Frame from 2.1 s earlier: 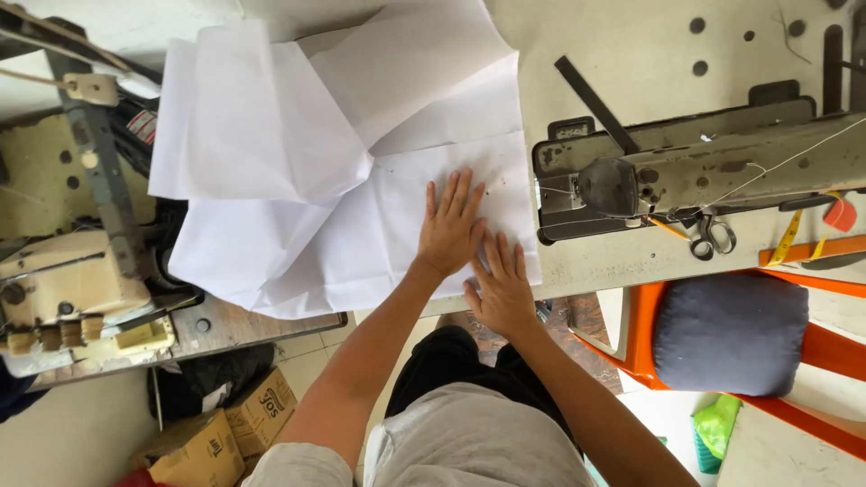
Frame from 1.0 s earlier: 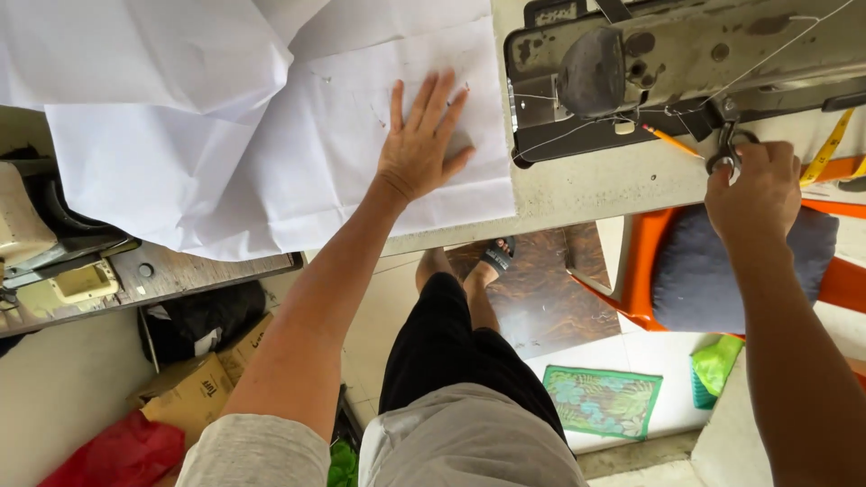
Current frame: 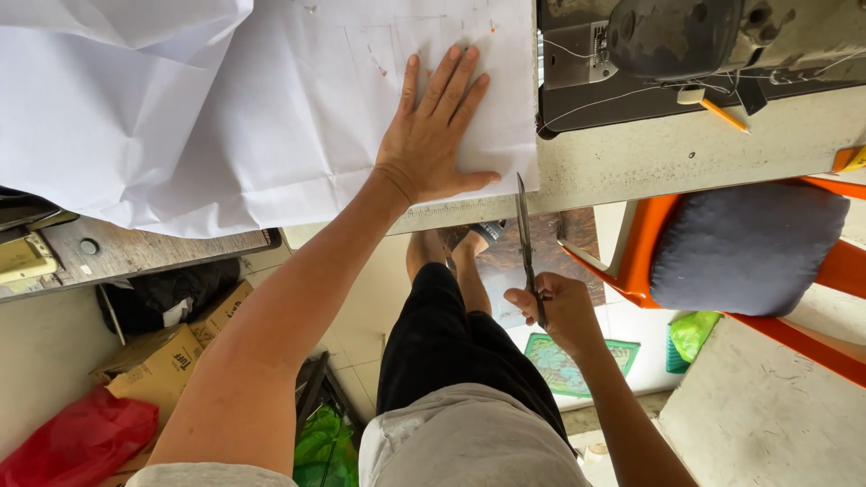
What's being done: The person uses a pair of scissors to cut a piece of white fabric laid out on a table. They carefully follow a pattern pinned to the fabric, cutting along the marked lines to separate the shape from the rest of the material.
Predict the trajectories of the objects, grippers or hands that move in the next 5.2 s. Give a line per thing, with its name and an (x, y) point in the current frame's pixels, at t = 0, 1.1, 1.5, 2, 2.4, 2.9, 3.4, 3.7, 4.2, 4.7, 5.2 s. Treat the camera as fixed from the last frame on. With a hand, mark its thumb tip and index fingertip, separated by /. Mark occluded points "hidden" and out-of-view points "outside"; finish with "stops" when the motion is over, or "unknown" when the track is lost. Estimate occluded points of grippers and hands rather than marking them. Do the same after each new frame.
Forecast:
metal scissors: (528, 257) (523, 240) (524, 237) (523, 217) (523, 209) (523, 195) (520, 175) (520, 177) (514, 183) (510, 172) (509, 161)
white fabric with pinned pattern: (284, 106) (284, 98) (285, 91) (281, 85) (276, 83) (271, 74) (270, 69) (272, 70) (272, 82) stops
left hand: (501, 177)/(486, 74) (499, 176)/(485, 73) (501, 164)/(485, 73) (492, 142)/(486, 71) (492, 141)/(485, 72) (489, 121)/(484, 72) (486, 106)/(488, 46) (485, 110)/(487, 47) (484, 135)/(487, 76) (484, 127)/(486, 68) (485, 126)/(486, 67)
right hand: (507, 295)/(538, 310) (499, 284)/(523, 298) (502, 283)/(527, 303) (495, 265)/(520, 283) (497, 260)/(523, 279) (498, 249)/(520, 268) (491, 236)/(518, 254) (494, 238)/(518, 256) (490, 239)/(510, 256) (485, 230)/(507, 247) (485, 221)/(508, 239)

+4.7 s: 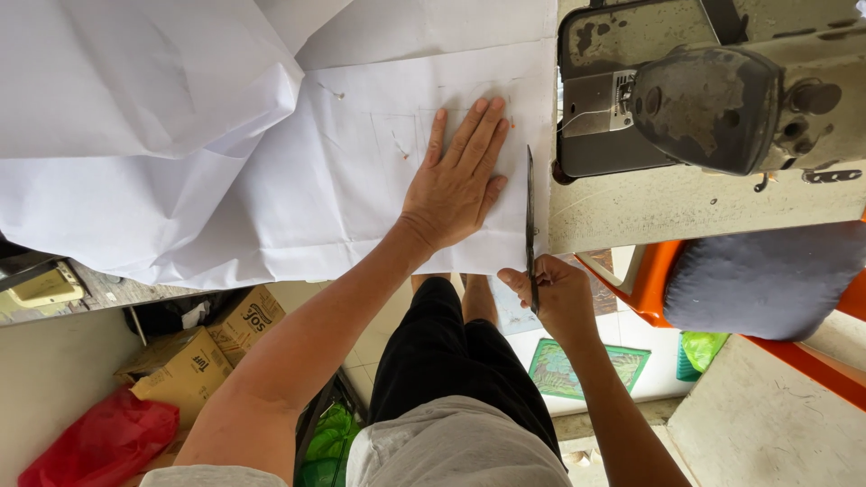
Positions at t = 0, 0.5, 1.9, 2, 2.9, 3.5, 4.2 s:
metal scissors: (530, 233) (531, 224) (534, 195) (535, 195) (533, 176) (541, 256) (553, 307)
white fabric with pinned pattern: (291, 139) (290, 135) (290, 130) (291, 130) (287, 126) (282, 139) (298, 166)
left hand: (505, 178)/(508, 120) (506, 177)/(508, 119) (505, 177)/(510, 119) (505, 177)/(510, 119) (505, 177)/(509, 119) (509, 155)/(507, 97) (499, 241)/(504, 160)
right hand: (502, 275)/(524, 291) (503, 268)/(525, 284) (507, 242)/(528, 257) (506, 242)/(529, 257) (506, 221)/(529, 240) (519, 305)/(546, 324) (532, 345)/(545, 363)

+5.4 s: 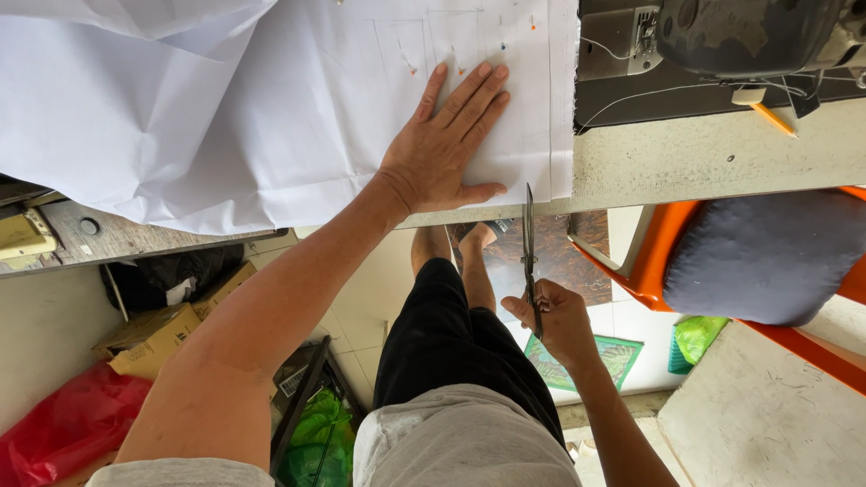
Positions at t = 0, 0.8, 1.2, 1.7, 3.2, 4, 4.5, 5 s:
metal scissors: (529, 261) (526, 251) (525, 250) (525, 250) (524, 216) (524, 191) (525, 172) (527, 171)
white fabric with pinned pattern: (298, 106) (304, 111) (305, 105) (305, 102) (296, 85) (284, 74) (279, 67) (275, 51)
left hand: (505, 189)/(508, 91) (508, 191)/(509, 91) (507, 190)/(507, 91) (507, 190)/(508, 91) (510, 189)/(509, 91) (508, 188)/(509, 91) (508, 187)/(510, 90) (510, 40)/outside
right hand: (505, 303)/(530, 317) (500, 293)/(526, 307) (499, 292)/(524, 305) (501, 290)/(524, 309) (499, 259)/(523, 283) (497, 235)/(517, 253) (494, 219)/(516, 239) (497, 217)/(521, 241)

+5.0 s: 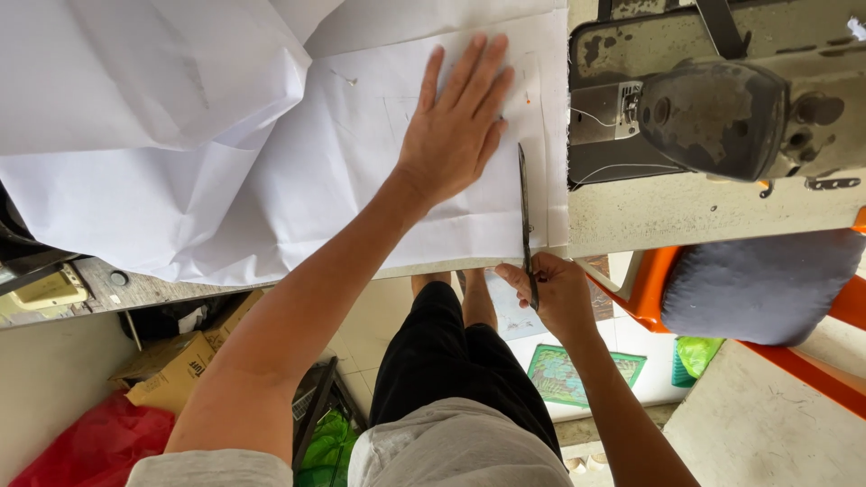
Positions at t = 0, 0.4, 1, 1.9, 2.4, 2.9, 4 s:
metal scissors: (526, 229) (525, 213) (525, 202) (524, 180) (522, 171) (522, 157) (799, 211)
white fabric with pinned pattern: (298, 135) (295, 130) (296, 127) (295, 123) (292, 121) (288, 113) (280, 96)
left hand: (507, 118)/(515, 64) (502, 120)/(509, 62) (501, 119)/(505, 58) (502, 119)/(504, 56) (502, 117)/(501, 54) (503, 118)/(499, 54) (524, 146)/(527, 102)
right hand: (500, 270)/(522, 292) (499, 259)/(540, 279) (501, 248)/(539, 270) (498, 227)/(532, 252) (497, 219)/(529, 243) (494, 206)/(534, 230) (811, 346)/outside

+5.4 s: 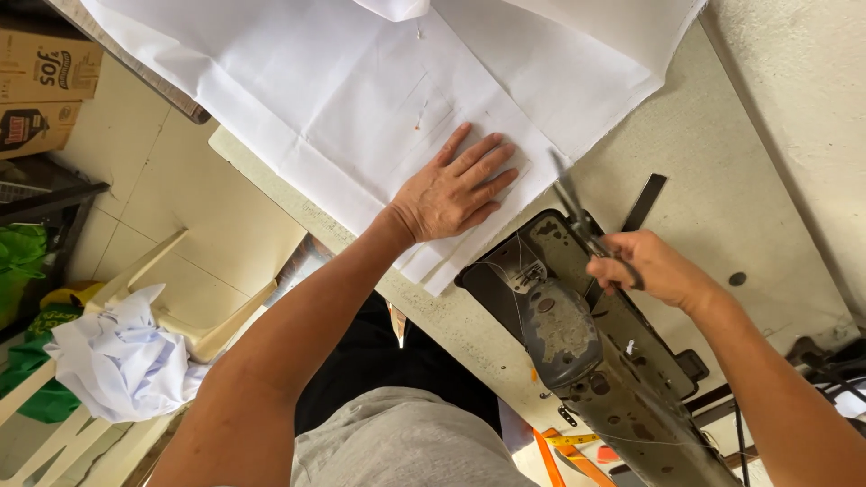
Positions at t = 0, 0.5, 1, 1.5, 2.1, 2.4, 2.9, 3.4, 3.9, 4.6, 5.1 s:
metal scissors: (586, 227) (582, 222) (582, 223) (582, 222) (573, 216) (570, 215) (563, 213) (552, 197) (542, 184) (527, 172) (504, 151)
white fabric with pinned pattern: (406, 101) (412, 113) (414, 113) (411, 114) (413, 112) (411, 111) (413, 107) (419, 97) (429, 92) (428, 85) (426, 81)
right hand: (587, 270)/(603, 281) (574, 270)/(621, 268) (578, 272)/(628, 267) (580, 273)/(639, 262) (568, 264)/(625, 256) (568, 262)/(601, 264) (559, 261)/(591, 266) (548, 246)/(582, 248) (541, 237)/(577, 238) (523, 224)/(568, 229) (500, 205)/(539, 205)

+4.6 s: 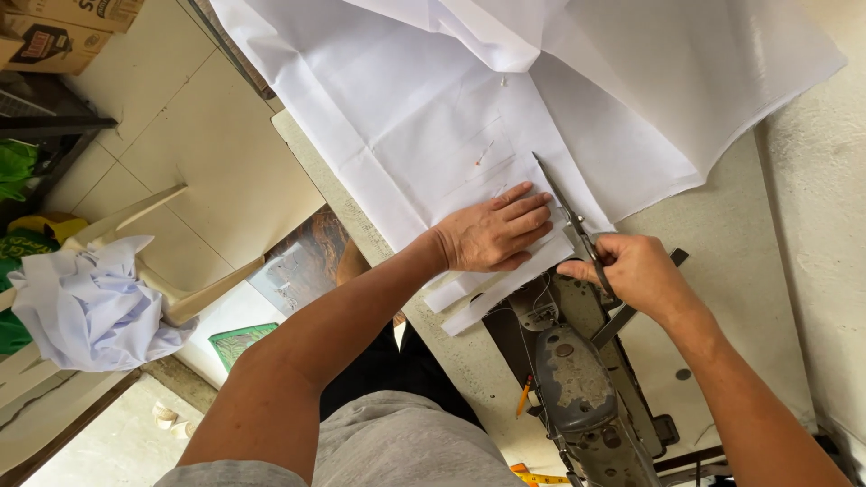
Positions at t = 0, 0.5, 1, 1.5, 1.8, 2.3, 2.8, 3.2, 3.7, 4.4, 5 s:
metal scissors: (574, 222) (556, 197) (555, 189) (620, 222) (534, 334) (413, 323) (417, 342) (331, 304) (327, 273) (361, 287) (349, 324)
white fabric with pinned pattern: (501, 119) (499, 115) (497, 109) (487, 62) (465, 62) (463, 40) (457, 31) (448, 13) (415, 20) (436, 16) (429, 42)
left hand: (533, 253)/(553, 222) (530, 255)/(551, 222) (535, 257)/(544, 228) (541, 254)/(567, 221) (450, 164)/(483, 140) (462, 119)/(499, 95) (462, 132)/(495, 117) (443, 159)/(489, 120) (420, 185)/(476, 136) (457, 225)/(495, 232) (428, 268)/(498, 233)
right hand: (560, 269)/(600, 283) (542, 246)/(577, 254) (540, 238)/(578, 250) (584, 270)/(651, 301) (470, 371)/(488, 431) (366, 325)/(360, 337) (371, 344)/(377, 351) (280, 311)/(280, 331) (278, 278)/(275, 302) (318, 286)/(310, 305) (306, 328)/(303, 360)

